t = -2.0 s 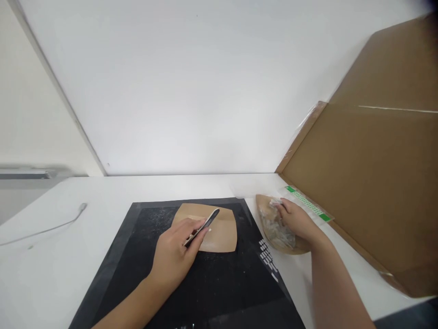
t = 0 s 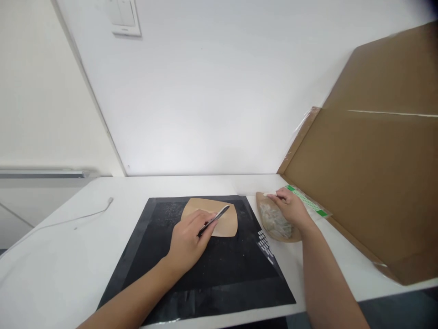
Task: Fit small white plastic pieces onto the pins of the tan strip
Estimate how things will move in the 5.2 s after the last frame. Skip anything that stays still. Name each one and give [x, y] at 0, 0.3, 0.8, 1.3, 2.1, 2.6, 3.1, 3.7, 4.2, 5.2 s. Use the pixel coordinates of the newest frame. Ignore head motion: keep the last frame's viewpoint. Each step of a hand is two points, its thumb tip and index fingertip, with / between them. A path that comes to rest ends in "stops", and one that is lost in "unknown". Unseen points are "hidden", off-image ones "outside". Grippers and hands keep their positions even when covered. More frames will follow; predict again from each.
small white plastic piece: [267, 196] [267, 199] [269, 192] [246, 198] [222, 205] [218, 209] [218, 210] [215, 211] stops
left hand: [213, 223]/[218, 218] [214, 221]/[217, 218] [213, 221]/[216, 217] [210, 217]/[210, 204] [211, 218]/[211, 204] [213, 220]/[219, 211] [212, 219]/[219, 212] [213, 217]/[217, 227] [211, 215]/[215, 225] [210, 215]/[212, 225]
right hand: [267, 194]/[277, 205] [264, 197]/[279, 205] [269, 189]/[275, 198] [247, 195]/[250, 204] [221, 201]/[226, 208] [217, 206]/[222, 210] [220, 208]/[224, 214] [218, 208]/[225, 215] [218, 208]/[223, 215] [216, 209]/[221, 217]

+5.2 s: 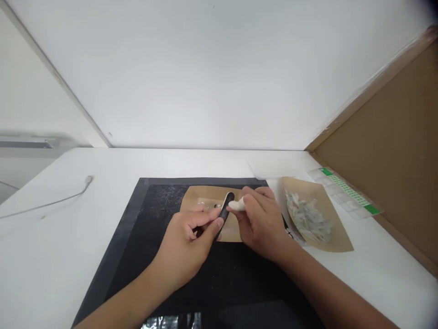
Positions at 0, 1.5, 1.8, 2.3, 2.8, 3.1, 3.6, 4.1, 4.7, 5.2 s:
small white plastic piece: [227, 207] [221, 216] [234, 206] [238, 200] [240, 203] [236, 203] [231, 204] [230, 201] [222, 208] [222, 208]
left hand: [223, 219]/[226, 234] [219, 216]/[219, 235] [219, 214]/[229, 210] [226, 216]/[235, 200] [226, 218]/[234, 202] [220, 211]/[229, 199] [220, 216]/[229, 204] [216, 218]/[226, 206] stops
right hand: [232, 207]/[240, 222] [228, 210]/[239, 223] [236, 204]/[242, 214] [240, 200]/[244, 207] [241, 201]/[246, 209] [238, 203]/[240, 209] [235, 203]/[240, 211] [236, 201]/[236, 214] stops

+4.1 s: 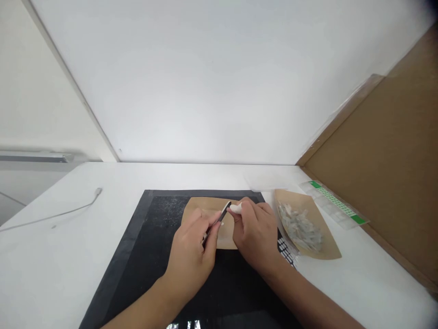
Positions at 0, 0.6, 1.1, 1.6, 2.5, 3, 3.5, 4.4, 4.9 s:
black nail file: [216, 224] [216, 219] [217, 217] [220, 216] [214, 214] [209, 211] [225, 224] [202, 205] [206, 214]
small white plastic piece: [228, 209] [221, 216] [220, 216] [227, 208] [235, 211] [234, 220] [234, 228] [243, 215] [236, 219]
left hand: [216, 224]/[224, 214] [214, 225]/[223, 217] [215, 223]/[224, 215] [216, 225]/[224, 217] [213, 218]/[222, 208] [210, 213]/[215, 202] [223, 226]/[232, 221] [202, 209]/[205, 198] [210, 218]/[221, 213]
right hand: [232, 209]/[233, 221] [230, 211]/[232, 224] [230, 209]/[233, 223] [231, 208]/[234, 221] [239, 210]/[245, 219] [237, 220]/[246, 225] [241, 227]/[245, 237] [246, 216]/[250, 215] [238, 218]/[252, 226]

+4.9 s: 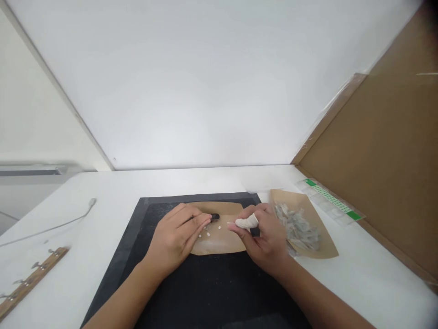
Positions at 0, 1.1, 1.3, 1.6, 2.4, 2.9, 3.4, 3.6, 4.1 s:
small white plastic piece: [229, 224] [225, 240] [226, 239] [225, 238] [223, 236] [222, 233] [221, 228] [222, 230] [222, 232]
left hand: [204, 223]/[215, 219] [224, 237]/[228, 234] [223, 238]/[226, 237] [223, 235]/[223, 240] [224, 236]/[222, 240] [221, 233]/[221, 224] [217, 230]/[221, 229] [218, 233]/[222, 231] [221, 233]/[223, 234]
right hand: [231, 222]/[245, 229] [236, 237]/[246, 257] [232, 237]/[245, 253] [224, 235]/[234, 233] [220, 241]/[228, 219] [221, 239]/[229, 220] [224, 233]/[227, 226] [227, 228]/[232, 223] [224, 229]/[228, 231]

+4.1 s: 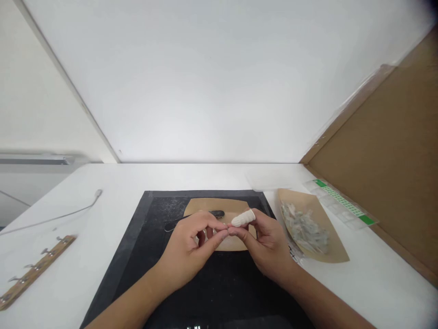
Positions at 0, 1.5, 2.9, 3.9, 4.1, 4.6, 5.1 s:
black nail file: [196, 218] [198, 218] [200, 222] [219, 227] [218, 229] [216, 223] [216, 221]
small white plastic piece: [228, 229] [228, 223] [230, 221] [233, 216] [230, 222] [230, 213] [228, 214]
left hand: [227, 231]/[229, 232] [209, 224]/[225, 213] [203, 224]/[210, 218] [221, 228]/[229, 223] [220, 229]/[228, 227] [218, 227]/[225, 222] [218, 225]/[223, 218]
right hand: [230, 227]/[234, 229] [230, 221]/[231, 225] [231, 218]/[232, 223] [239, 215]/[244, 227] [236, 217]/[241, 231] [236, 214]/[241, 228] [233, 214]/[238, 225]

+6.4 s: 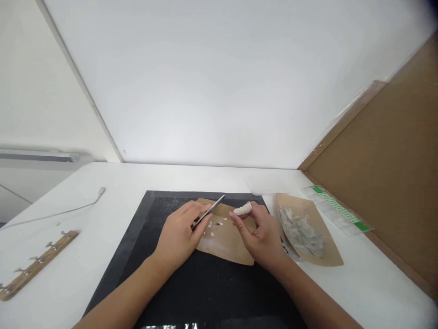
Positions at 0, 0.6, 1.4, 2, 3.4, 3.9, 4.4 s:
small white plastic piece: [231, 213] [232, 213] [229, 217] [226, 225] [225, 236] [226, 240] [223, 239]
left hand: [208, 216]/[214, 209] [205, 212]/[213, 209] [219, 224]/[218, 229] [221, 226]/[231, 224] [226, 231]/[224, 227] [227, 233]/[226, 234] [216, 237]/[228, 239]
right hand: [233, 214]/[239, 220] [235, 215]/[240, 219] [232, 217]/[236, 220] [232, 225]/[240, 233] [223, 241]/[233, 230] [225, 236]/[231, 227] [226, 234]/[237, 219]

